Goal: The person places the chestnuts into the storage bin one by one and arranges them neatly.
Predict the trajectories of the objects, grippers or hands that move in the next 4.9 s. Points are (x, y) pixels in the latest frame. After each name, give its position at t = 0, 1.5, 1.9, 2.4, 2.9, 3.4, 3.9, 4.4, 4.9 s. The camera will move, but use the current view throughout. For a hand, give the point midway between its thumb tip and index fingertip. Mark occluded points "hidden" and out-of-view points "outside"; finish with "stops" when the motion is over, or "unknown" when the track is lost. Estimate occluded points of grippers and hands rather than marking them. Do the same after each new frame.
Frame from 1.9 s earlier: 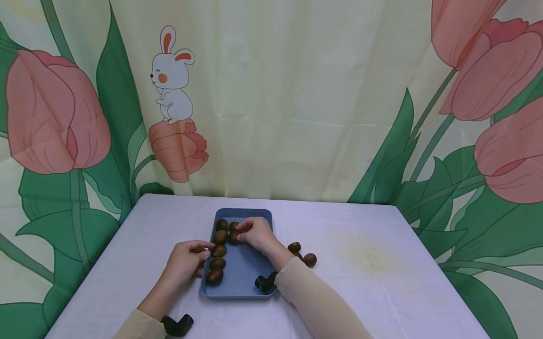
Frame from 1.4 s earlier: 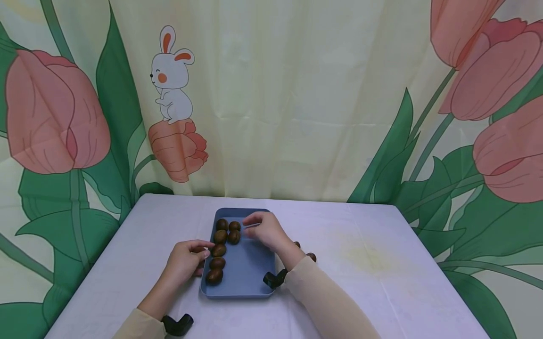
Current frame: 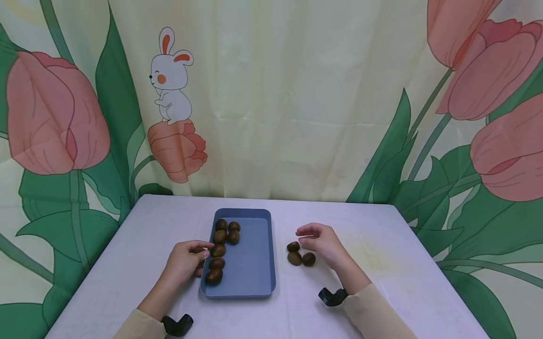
brown chestnut: (309, 259) (310, 259) (310, 252) (293, 246) (272, 237) (254, 233) (238, 238) (236, 245) (236, 250)
right hand: (301, 237) (312, 259) (313, 254) (296, 246) (275, 237) (256, 233) (241, 237) (238, 245) (239, 248)

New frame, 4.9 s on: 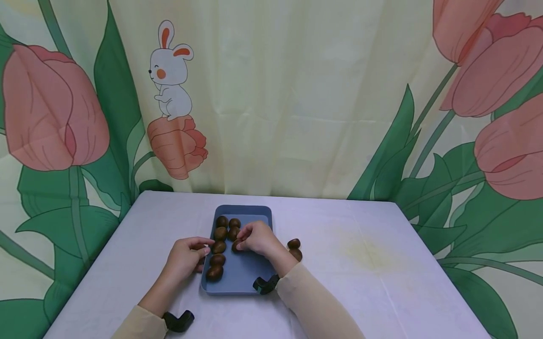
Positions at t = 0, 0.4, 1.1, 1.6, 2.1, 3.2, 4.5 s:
small dark brown chestnut: (294, 244) (294, 244) (294, 244) (294, 244) (294, 244) (294, 244) (283, 236)
right hand: (239, 246) (238, 245) (243, 236) (258, 231) (279, 231) (299, 241) (288, 235)

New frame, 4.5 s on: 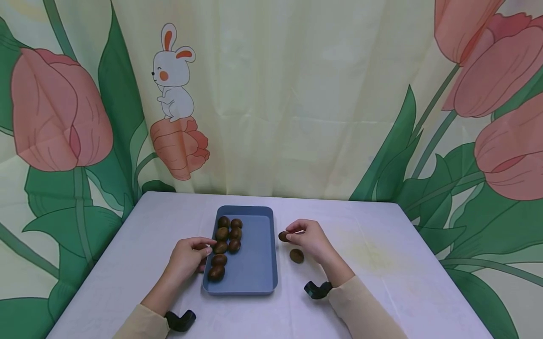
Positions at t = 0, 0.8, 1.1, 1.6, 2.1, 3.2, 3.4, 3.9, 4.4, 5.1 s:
small dark brown chestnut: (284, 236) (254, 241) (244, 246) (238, 255) (235, 257) stops
right hand: (289, 235) (259, 239) (248, 244) (242, 254) (238, 256) (241, 253) (240, 254) (244, 248) (261, 242) (295, 240)

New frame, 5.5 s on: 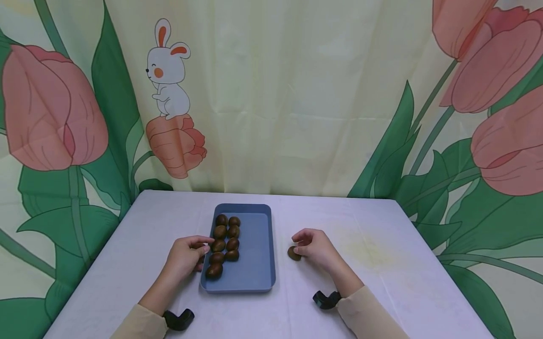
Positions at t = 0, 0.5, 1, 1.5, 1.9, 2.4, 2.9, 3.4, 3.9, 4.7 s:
round brown chestnut: (294, 253) (294, 253) (293, 249) (280, 247) (261, 251) (242, 263) (238, 271) (233, 273) stops
right hand: (297, 247) (296, 254) (295, 251) (281, 249) (262, 252) (243, 264) (238, 273) (236, 274) (234, 271) (243, 251)

